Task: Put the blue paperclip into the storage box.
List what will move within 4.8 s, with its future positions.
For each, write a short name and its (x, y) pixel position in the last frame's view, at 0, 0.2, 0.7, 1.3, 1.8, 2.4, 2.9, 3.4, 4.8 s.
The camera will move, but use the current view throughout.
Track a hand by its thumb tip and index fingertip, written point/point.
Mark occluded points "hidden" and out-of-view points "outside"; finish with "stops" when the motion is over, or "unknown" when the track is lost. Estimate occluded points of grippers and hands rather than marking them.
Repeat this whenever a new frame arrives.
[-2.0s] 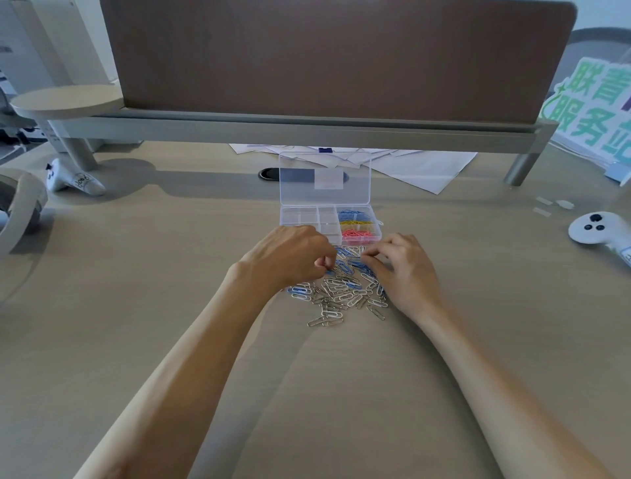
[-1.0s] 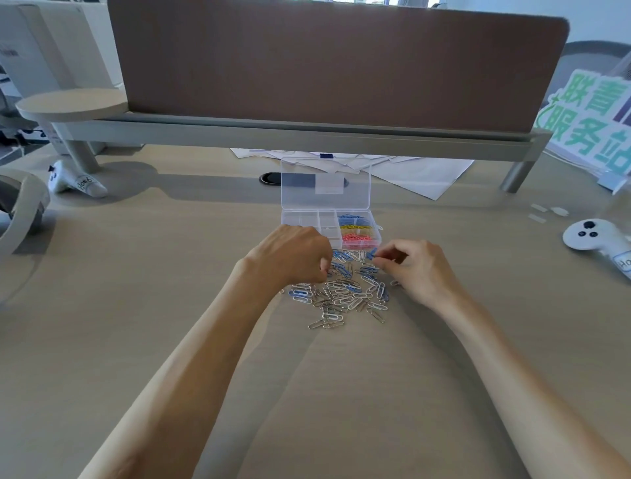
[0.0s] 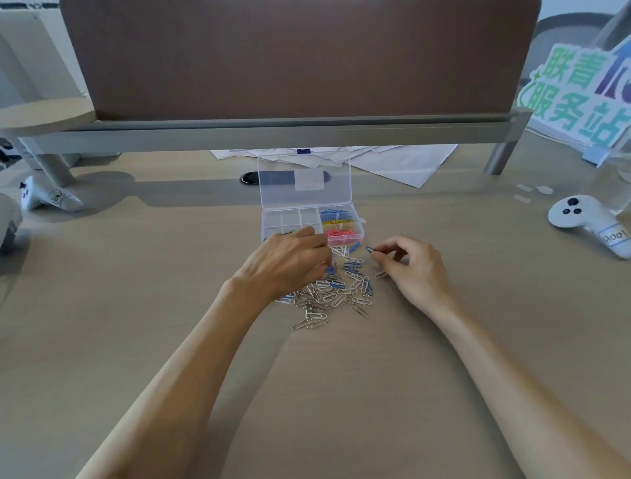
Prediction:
blue paperclip: (370, 250) (368, 252) (353, 248) (353, 251) (365, 239) stops
blue paperclip: hidden hidden hidden hidden (303, 280) (306, 276) (313, 277) (313, 277) (314, 268)
left hand: (328, 260)/(323, 261) (328, 263)/(331, 259) (323, 257)/(324, 259) (322, 258)/(325, 261) (318, 259)/(318, 255) (301, 267)/(302, 270) (307, 268)/(307, 273) (310, 272)/(307, 271) (308, 264)/(309, 263)
right hand: (375, 254)/(372, 253) (372, 256)/(371, 257) (361, 256)/(360, 252) (359, 252)/(358, 251) (371, 239)/(367, 239) stops

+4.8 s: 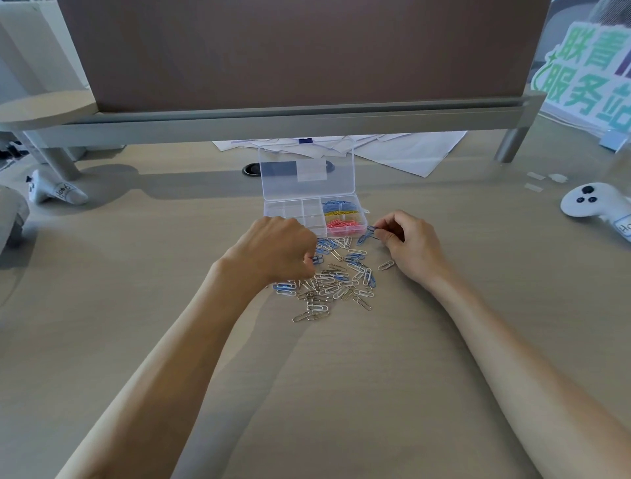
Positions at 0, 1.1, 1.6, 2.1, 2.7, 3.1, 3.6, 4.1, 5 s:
blue paperclip: (372, 228) (343, 196) hidden hidden hidden hidden hidden hidden hidden
blue paperclip: (342, 278) (342, 278) (342, 278) (342, 278) (338, 274) (333, 272) (336, 268) (333, 267) (313, 259)
blue paperclip: (317, 260) (327, 198) hidden hidden hidden hidden hidden hidden hidden
left hand: (310, 256)/(311, 255) (321, 184)/(323, 190) (301, 251)/(302, 251) (277, 277)/(283, 278) (280, 274)/(290, 275) (283, 281)/(279, 284) (270, 265)/(274, 266) (276, 282)/(280, 283) (274, 276)/(268, 281)
right hand: (380, 230)/(375, 229) (353, 192)/(344, 193) (354, 220)/(347, 219) (346, 262)/(342, 260) (340, 269)/(344, 269) (334, 274)/(336, 271) (339, 270)/(338, 268) (336, 269)/(337, 269) (316, 260)/(316, 262)

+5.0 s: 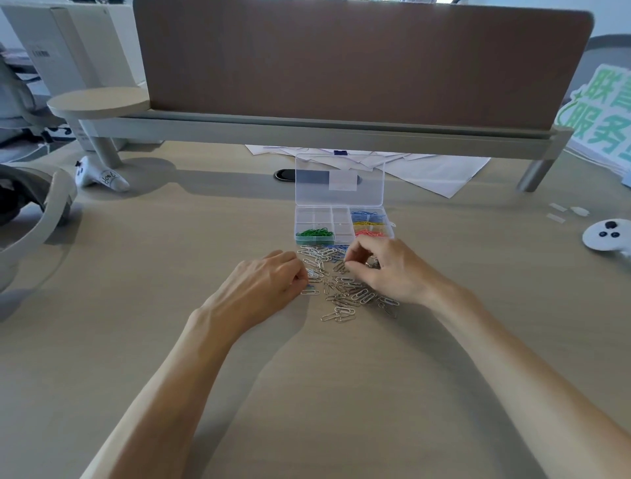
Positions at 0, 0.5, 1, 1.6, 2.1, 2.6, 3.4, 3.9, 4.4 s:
blue paperclip: (344, 263) (337, 277) (391, 251) (392, 255) (391, 255) (392, 255) (383, 259) (391, 254) (389, 255)
left hand: (306, 276)/(299, 280) (329, 272)/(333, 270) (350, 250)/(353, 245) (353, 252)/(359, 253) (352, 249)/(357, 248) (346, 246)/(346, 250) (373, 253)/(374, 252) (363, 243)/(361, 241) (356, 242)/(358, 245)
right hand: (347, 265)/(347, 266) (341, 279)/(338, 274) (396, 255)/(391, 247) (397, 260)/(392, 256) (399, 260)/(391, 256) (397, 258)/(390, 255) (387, 261)/(385, 262) (395, 258)/(393, 259) (393, 258)/(391, 259)

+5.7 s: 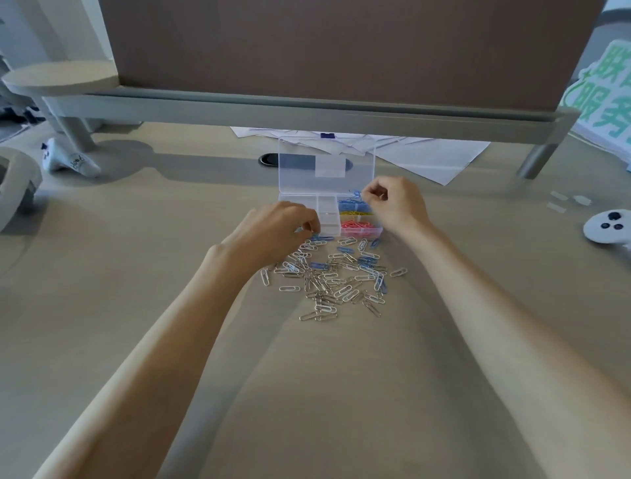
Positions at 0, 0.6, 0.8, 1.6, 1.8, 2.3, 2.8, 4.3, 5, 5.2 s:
blue paperclip: (375, 243) (375, 243) (375, 243) (367, 240) (346, 244) (335, 241) (346, 240) (355, 250) stops
left hand: (307, 226)/(318, 227) (305, 234)/(311, 236) (305, 232)/(308, 233) (305, 237)/(306, 233) (301, 238)/(303, 236) (302, 232)/(305, 232) (328, 251)/(329, 243) (325, 233)/(329, 234) (329, 233)/(324, 235) (330, 237)/(324, 239)
right hand: (366, 193)/(363, 200) (367, 205)/(362, 203) (377, 225)/(372, 223) (370, 242)/(368, 241) (352, 247)/(348, 243) (339, 242)/(345, 242) (352, 241)/(353, 244) (362, 250)/(358, 251) stops

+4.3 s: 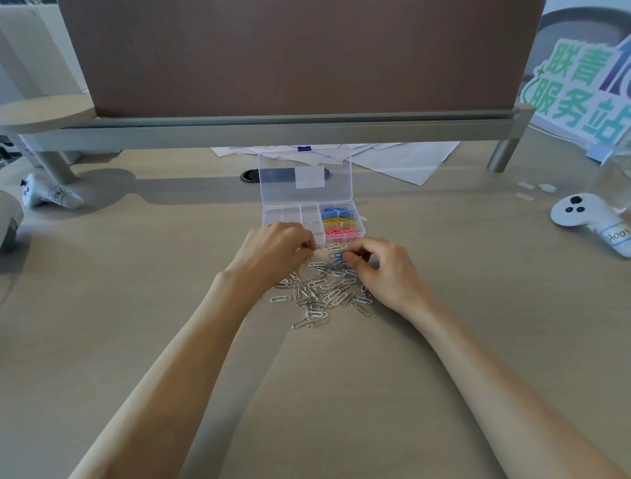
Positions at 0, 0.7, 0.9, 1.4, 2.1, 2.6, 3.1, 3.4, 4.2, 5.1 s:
blue paperclip: (340, 255) (341, 253) (341, 253) (342, 254) (339, 257) (350, 223) (332, 206) hidden hidden hidden
left hand: (310, 242)/(314, 242) (314, 242)/(310, 244) (315, 245)/(310, 248) (314, 254)/(311, 258) (328, 252)/(333, 250) (308, 223)/(316, 220) (297, 230)/(307, 234) (333, 249)/(338, 251) (352, 267)/(352, 261) (350, 270)/(346, 264)
right hand: (346, 255)/(343, 256) (347, 252)/(346, 256) (347, 253)/(345, 256) (346, 252)/(344, 256) (346, 256)/(342, 261) (354, 220)/(350, 228) (337, 199)/(334, 200) (357, 226)/(353, 224) (367, 287)/(365, 277) (365, 282)/(368, 282)

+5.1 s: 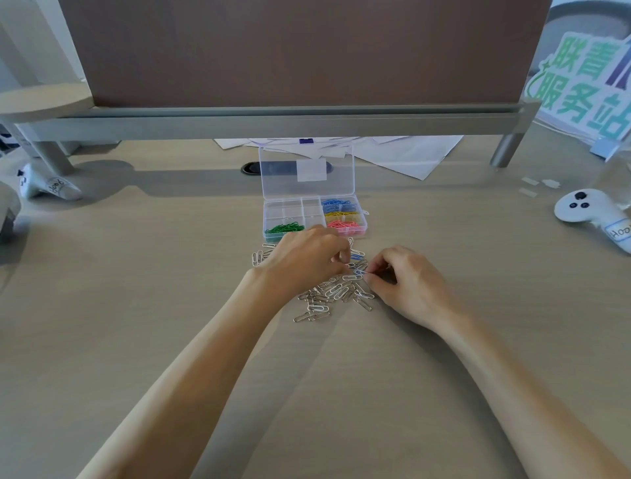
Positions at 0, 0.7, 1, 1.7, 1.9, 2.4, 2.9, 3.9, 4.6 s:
blue paperclip: (366, 274) (354, 257) (362, 259) (351, 259) (349, 260) (355, 255) (355, 250) (337, 199) hidden
left hand: (352, 264)/(348, 258) (331, 247)/(332, 246) (352, 262)/(347, 257) (342, 252)/(346, 251) (342, 253)/(347, 250) (338, 262)/(330, 266) (350, 240)/(347, 242) (277, 195)/(287, 187) (262, 225)/(276, 226)
right hand: (367, 276)/(370, 276) (359, 259)/(363, 260) (366, 267)/(368, 260) (354, 256)/(360, 254) (352, 260)/(356, 253) (360, 260)/(357, 251) (360, 252)/(355, 250) (338, 198)/(339, 199) (352, 233)/(345, 233)

